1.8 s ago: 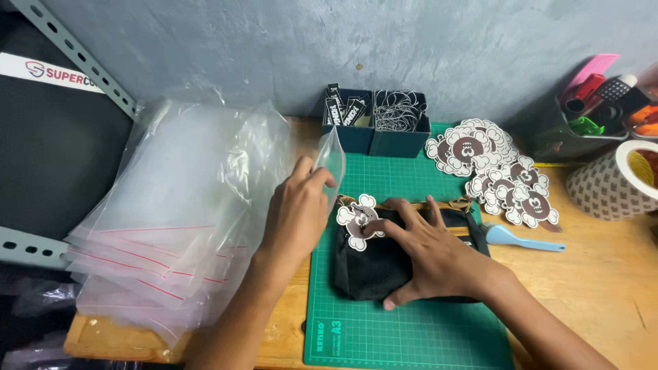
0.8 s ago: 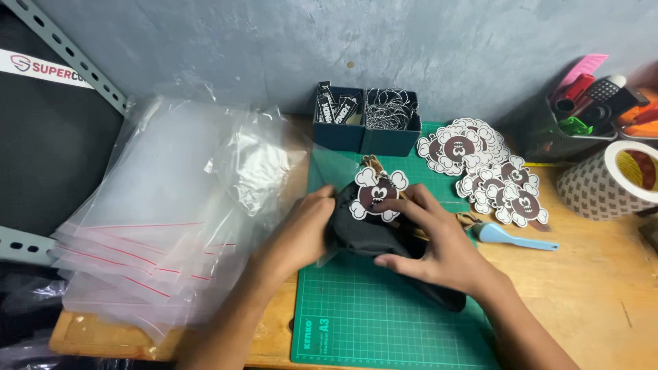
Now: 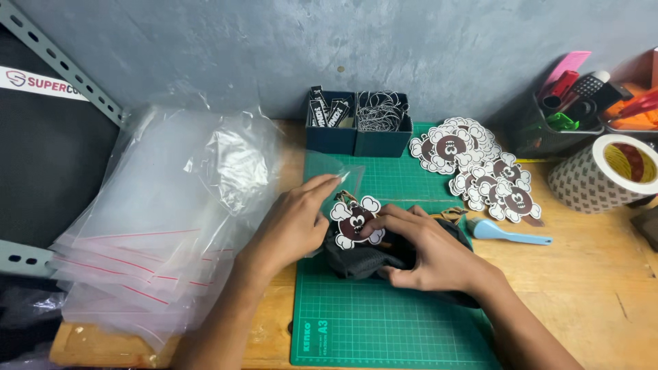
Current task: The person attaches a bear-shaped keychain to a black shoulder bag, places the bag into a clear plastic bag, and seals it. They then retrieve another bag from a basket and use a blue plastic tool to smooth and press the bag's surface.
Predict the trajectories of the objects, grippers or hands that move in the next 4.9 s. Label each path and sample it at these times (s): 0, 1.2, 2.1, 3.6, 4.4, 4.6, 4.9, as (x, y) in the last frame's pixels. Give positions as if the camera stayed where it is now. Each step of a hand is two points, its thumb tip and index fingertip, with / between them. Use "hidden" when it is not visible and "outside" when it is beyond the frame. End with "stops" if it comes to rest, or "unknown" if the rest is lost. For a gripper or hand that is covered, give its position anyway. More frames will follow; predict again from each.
black shoulder bag with skull tag: (396, 252) (402, 243) (372, 250) (317, 209) (307, 198) stops
clear plastic zip bag: (267, 185) (289, 189) (294, 203) (323, 211) (315, 201) stops
left hand: (316, 212)/(343, 176) (337, 252)/(381, 196) (347, 264)/(386, 211) (395, 262)/(416, 214) (364, 240)/(378, 185) stops
right hand: (381, 276)/(366, 239) (378, 246)/(372, 207) (384, 215)/(409, 226) (395, 229)/(405, 254) (341, 118)/(356, 109) (349, 106)/(351, 106) (349, 98)/(357, 105)

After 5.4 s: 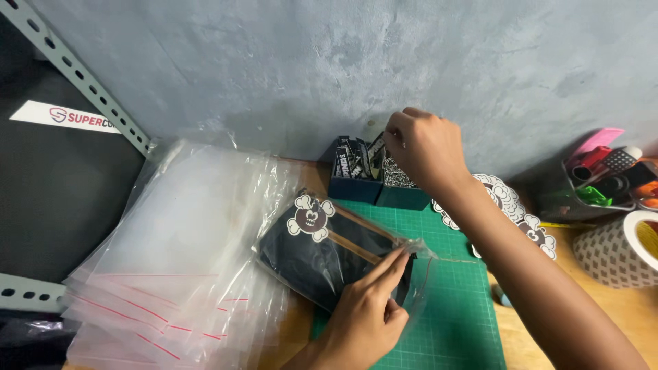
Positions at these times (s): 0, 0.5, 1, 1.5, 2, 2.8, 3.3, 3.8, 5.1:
black shoulder bag with skull tag: (332, 255) (330, 258) (344, 259) (343, 261) (340, 266) (347, 274) (371, 295) (375, 297) (365, 302)
clear plastic zip bag: (339, 259) (337, 262) (350, 262) (349, 265) (346, 269) (357, 278) (374, 293) (380, 295) (372, 303)
black CHIPINDI label sticker: (378, 152) (397, 161) (443, 289) (435, 283) (373, 259) (380, 274) (385, 284) (389, 288) (354, 278)
left hand: (390, 303)/(409, 250) (394, 306)/(409, 251) (400, 305)/(429, 273) (437, 313)/(447, 308) (453, 342)/(466, 334) (405, 292)/(402, 246) (387, 294)/(393, 246) (402, 296)/(398, 250) (439, 307)/(442, 256)
right hand: (395, 131)/(397, 139) (422, 150)/(427, 157) (476, 286)/(483, 295) (469, 288)/(476, 295) (402, 271)/(406, 278) (440, 282)/(436, 278) (384, 292)/(411, 248) (425, 274)/(432, 241) (447, 272)/(440, 255)

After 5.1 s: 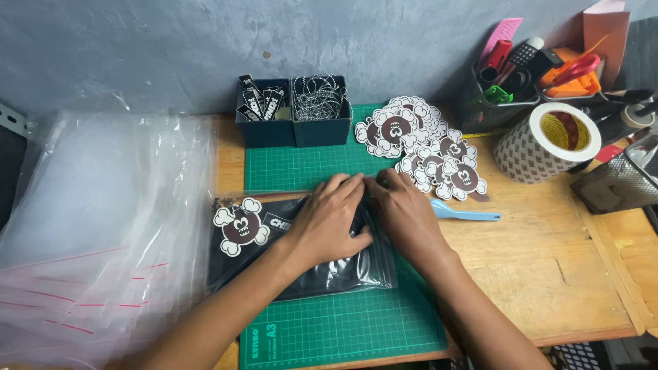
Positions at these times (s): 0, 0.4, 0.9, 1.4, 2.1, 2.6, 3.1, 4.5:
black CHIPINDI label sticker: (282, 224) (282, 224) (281, 223) (284, 226) (286, 227) (286, 228) (314, 242) (302, 240)
left hand: (365, 234)/(364, 186) (365, 229)/(363, 188) (358, 215)/(369, 186) (366, 221)/(367, 188) (384, 231)/(367, 183) (383, 231)/(367, 185) (334, 272)/(330, 205) (288, 247)/(268, 204)
right hand: (375, 200)/(366, 185) (384, 203)/(365, 194) (398, 216)/(369, 195) (388, 234)/(370, 212) (410, 292)/(379, 253) (410, 317)/(381, 272) (431, 326)/(400, 277) (332, 248)/(343, 200)

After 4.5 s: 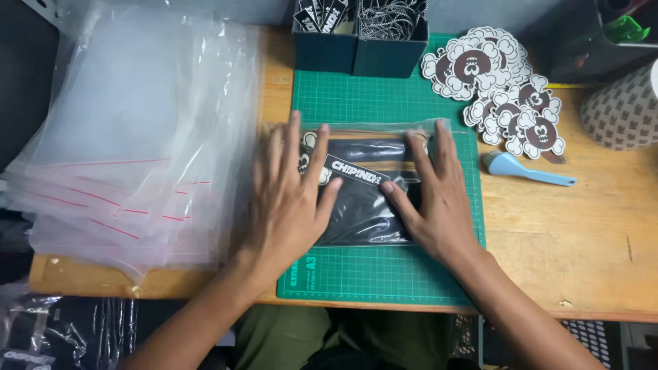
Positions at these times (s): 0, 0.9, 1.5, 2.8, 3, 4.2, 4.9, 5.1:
black shoulder bag with skull tag: (347, 187) (274, 251) outside (112, 357) outside hidden hidden hidden
clear plastic zip bag: (354, 186) (271, 244) outside (111, 356) outside hidden hidden hidden
black CHIPINDI label sticker: (356, 173) (262, 246) outside (108, 350) hidden hidden hidden hidden
black shoulder bag with tan strap: hidden hidden hidden hidden hidden hidden outside (528, 353)
left hand: (340, 178)/(326, 126) (128, 326)/(132, 277) outside outside outside (641, 246)/(641, 213) (578, 363)/(568, 353) (532, 340)/(523, 332)
right hand: (386, 185)/(406, 134) (356, 205)/(378, 158) (94, 321)/(83, 306) (108, 311)/(98, 299) (37, 358)/(25, 341) (643, 280)/outside outside (550, 359)/(558, 355)

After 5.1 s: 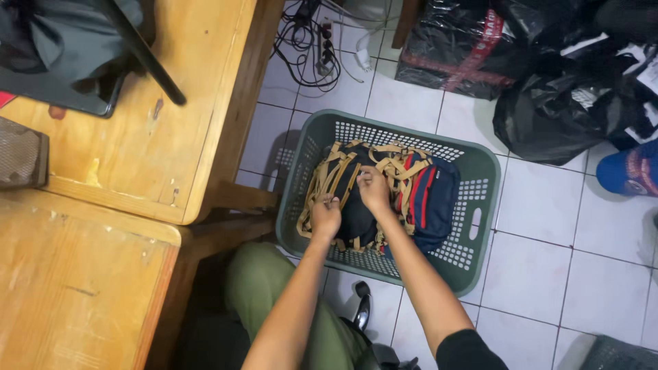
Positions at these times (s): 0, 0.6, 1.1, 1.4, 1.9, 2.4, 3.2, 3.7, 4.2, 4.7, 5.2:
black shoulder bag with tan strap: (352, 200) (351, 200) (361, 205) (389, 202) outside outside outside outside outside outside outside
left hand: (336, 197)/(333, 197) (341, 211)/(335, 203) (358, 219)/(352, 194) (366, 216)/(360, 199) outside outside outside outside outside outside outside
right hand: (361, 180)/(361, 168) (359, 180)/(359, 168) (378, 189)/(368, 183) (422, 185)/(430, 173) (225, 231)/(217, 203) outside outside outside outside outside outside

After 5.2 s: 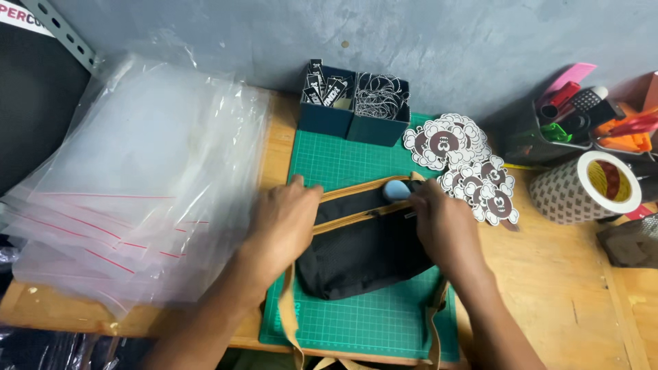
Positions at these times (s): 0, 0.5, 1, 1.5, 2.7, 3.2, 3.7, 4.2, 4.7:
black shoulder bag with tan strap: (362, 238) (372, 236) (371, 228) (369, 225) (370, 206) (371, 209) (368, 212) (364, 221) (362, 230)
light blue plastic brush: (405, 193) (347, 221) (354, 222) (388, 186) (358, 263) (344, 259) (409, 210) (359, 279) (395, 266)
left hand: (296, 219)/(314, 207) (307, 256)/(308, 240) (315, 259)/(309, 239) (313, 236)/(315, 232) (302, 198)/(313, 193) (303, 199)/(313, 193) (301, 199)/(313, 193) (338, 282)/(354, 225) (336, 291)/(348, 214)
right hand: (414, 200)/(418, 197) (355, 226)/(352, 222) (364, 222)/(365, 226) (397, 192)/(401, 191) (360, 252)/(364, 260) (349, 255)/(355, 263) (421, 212)/(425, 216) (370, 286)/(369, 284) (416, 272)/(410, 275)

